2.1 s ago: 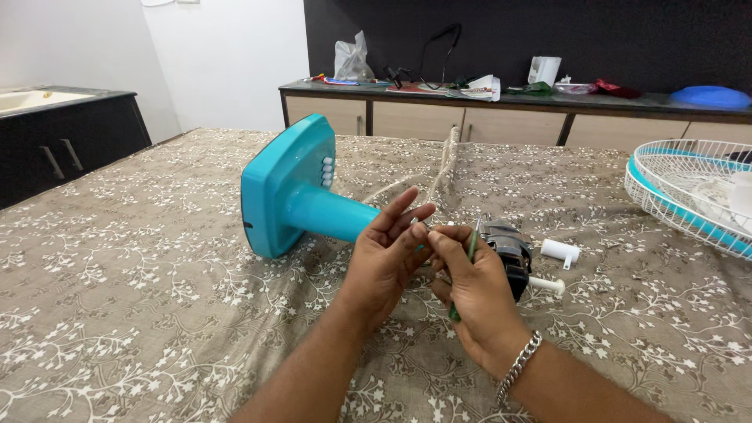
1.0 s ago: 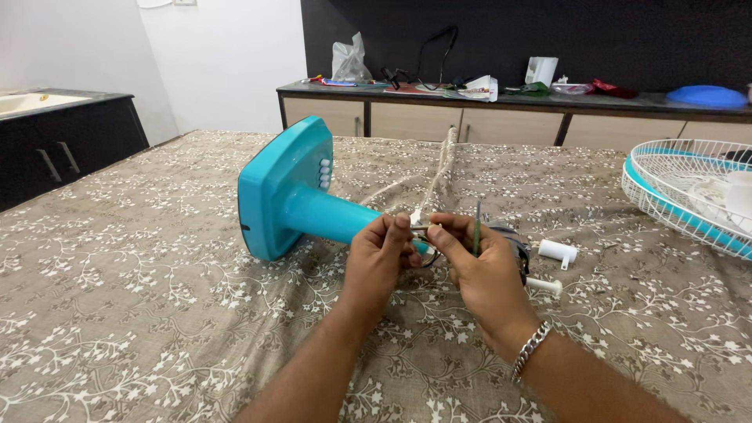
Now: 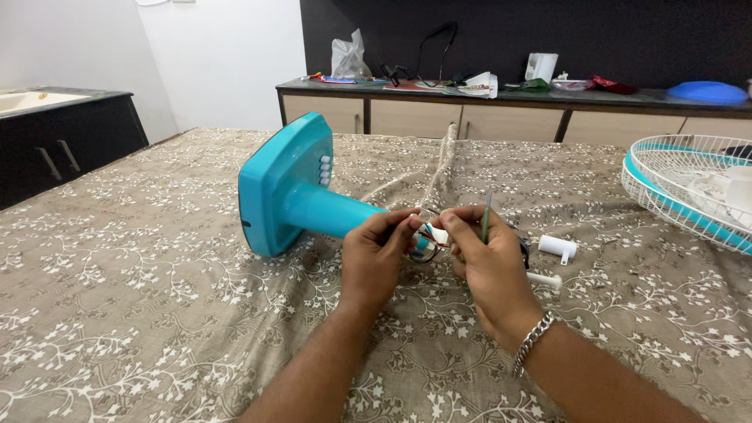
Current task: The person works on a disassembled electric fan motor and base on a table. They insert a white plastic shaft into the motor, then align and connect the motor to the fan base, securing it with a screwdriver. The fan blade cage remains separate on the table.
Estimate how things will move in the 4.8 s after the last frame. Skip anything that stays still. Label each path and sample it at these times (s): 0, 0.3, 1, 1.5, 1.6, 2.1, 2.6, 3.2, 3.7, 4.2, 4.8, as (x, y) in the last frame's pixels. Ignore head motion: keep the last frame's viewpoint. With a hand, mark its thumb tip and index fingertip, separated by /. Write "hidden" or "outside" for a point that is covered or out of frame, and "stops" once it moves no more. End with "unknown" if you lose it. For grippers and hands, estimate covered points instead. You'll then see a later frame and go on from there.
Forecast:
green screwdriver: (485, 228) (481, 228) (476, 248) (506, 254) (524, 256) (619, 222) (584, 259) (587, 260) (501, 214) (432, 275) (441, 249)
metal bolt: (428, 222) (428, 221) (438, 215) (481, 209) (493, 212) (573, 229) (552, 271) (556, 271) hidden hidden hidden
left hand: (412, 223)/(416, 210) (417, 228)/(418, 215) (425, 231)/(421, 225) (466, 233)/(461, 215) (479, 239)/(471, 208) (373, 205)/(332, 210) (383, 215)/(396, 230) (388, 220)/(394, 231) (391, 224)/(397, 233) (391, 226)/(399, 233) (392, 217)/(409, 234)
right hand: (450, 220)/(446, 223) (443, 222)/(443, 224) (455, 216)/(436, 223) (483, 220)/(465, 223) (494, 223)/(478, 227) (573, 240)/(574, 247) (565, 282)/(561, 277) (569, 282)/(563, 278) (478, 225)/(473, 225) (437, 285)/(417, 268) (427, 261)/(412, 250)

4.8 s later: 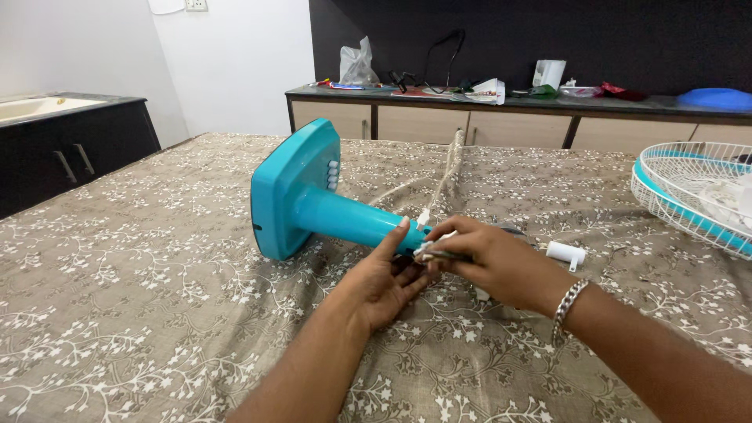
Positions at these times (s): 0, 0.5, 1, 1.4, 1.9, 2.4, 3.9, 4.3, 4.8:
green screwdriver: (450, 255) (488, 198) (472, 198) (457, 205) (462, 207) (463, 208) (453, 221) (477, 203) (448, 240)
black fan motor with white shaft: (508, 234) (508, 234) (508, 234) (508, 234) (508, 234) (508, 234) (508, 234) (508, 234) (507, 255)
left hand: (402, 222)/(418, 240) (418, 225)/(416, 240) (424, 238)/(421, 237) (424, 244)/(420, 239) (426, 246)/(423, 244) (427, 251)/(424, 246) (426, 252)/(427, 246) (424, 244)/(427, 249) (406, 238)/(422, 258)
right hand: (436, 266)/(421, 255) (457, 211)/(458, 208) (453, 207)/(446, 215) (434, 218)/(434, 229) (441, 221)/(440, 228) (441, 220)/(442, 229) (433, 232)/(439, 239) (453, 221)/(449, 225) (431, 256)/(429, 254)

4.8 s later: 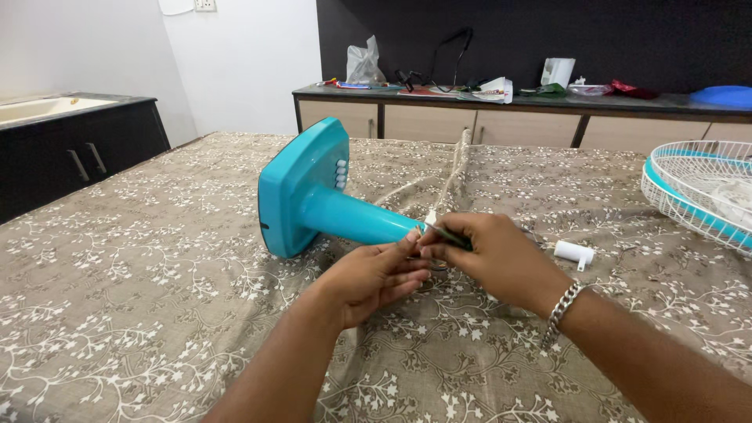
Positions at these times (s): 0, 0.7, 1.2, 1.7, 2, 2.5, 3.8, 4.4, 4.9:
green screwdriver: (452, 237) (476, 210) (460, 226) (463, 223) (463, 223) (459, 235) (464, 235) (459, 243) (458, 244)
black fan motor with white shaft: (512, 276) (512, 279) (512, 285) (511, 284) (513, 283) (513, 292) (517, 294) (519, 297) (523, 296)
left hand: (410, 235)/(427, 256) (414, 275)/(416, 273) (422, 271)/(427, 258) (423, 256)/(427, 251) (416, 258)/(420, 252) (408, 250)/(410, 245) (420, 257)/(430, 253) (425, 258)/(438, 259) (424, 267)/(437, 268)
right hand: (436, 254)/(434, 251) (450, 221)/(453, 213) (447, 233)/(450, 223) (448, 231)/(452, 221) (447, 233)/(450, 220) (442, 244)/(440, 226) (444, 244)/(444, 229) (443, 262)/(438, 235) (458, 279)/(438, 230)

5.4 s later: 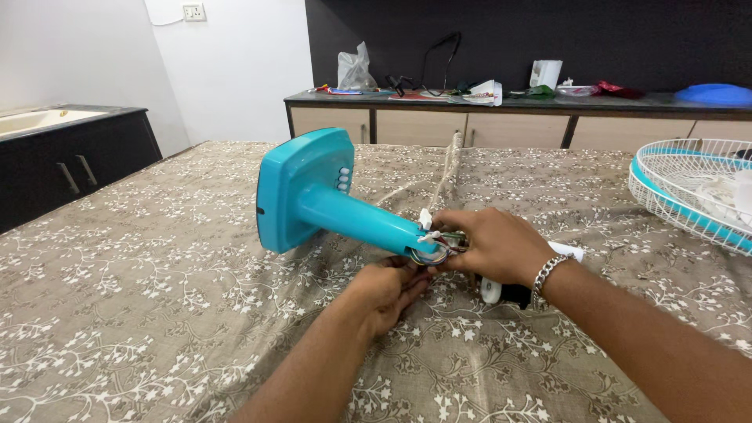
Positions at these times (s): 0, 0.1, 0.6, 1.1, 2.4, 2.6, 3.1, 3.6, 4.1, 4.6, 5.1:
teal fan base with stand: (317, 203) (316, 205) (313, 205) (311, 211) (311, 208) (311, 207) (312, 208) (314, 208) (311, 209) (290, 222) (291, 219)
green screwdriver: (452, 237) (451, 239) (450, 233) (464, 231) (577, 224) (529, 210) (459, 275) (472, 222) (464, 216) (452, 221) (447, 223)
black fan motor with white shaft: (505, 290) (504, 291) (502, 289) (509, 282) (503, 258) (503, 258) (503, 258) (503, 258) (503, 258) (500, 288) (500, 287)
left hand: (414, 262)/(423, 261) (414, 265)/(423, 262) (423, 258)/(432, 251) (415, 241)/(424, 248) (419, 247)/(420, 251) (417, 250)/(421, 250) (431, 246)/(430, 254) (430, 245)/(427, 252) (432, 255)/(430, 251) stops
right hand: (429, 275)/(430, 225) (431, 274)/(429, 226) (434, 263)/(434, 226) (443, 277)/(441, 237) (556, 237)/(559, 243) (505, 222)/(490, 213) (448, 293)/(430, 279) (448, 246)/(441, 236) (443, 238)/(435, 231) (432, 240)/(426, 235) (430, 236)/(426, 228)

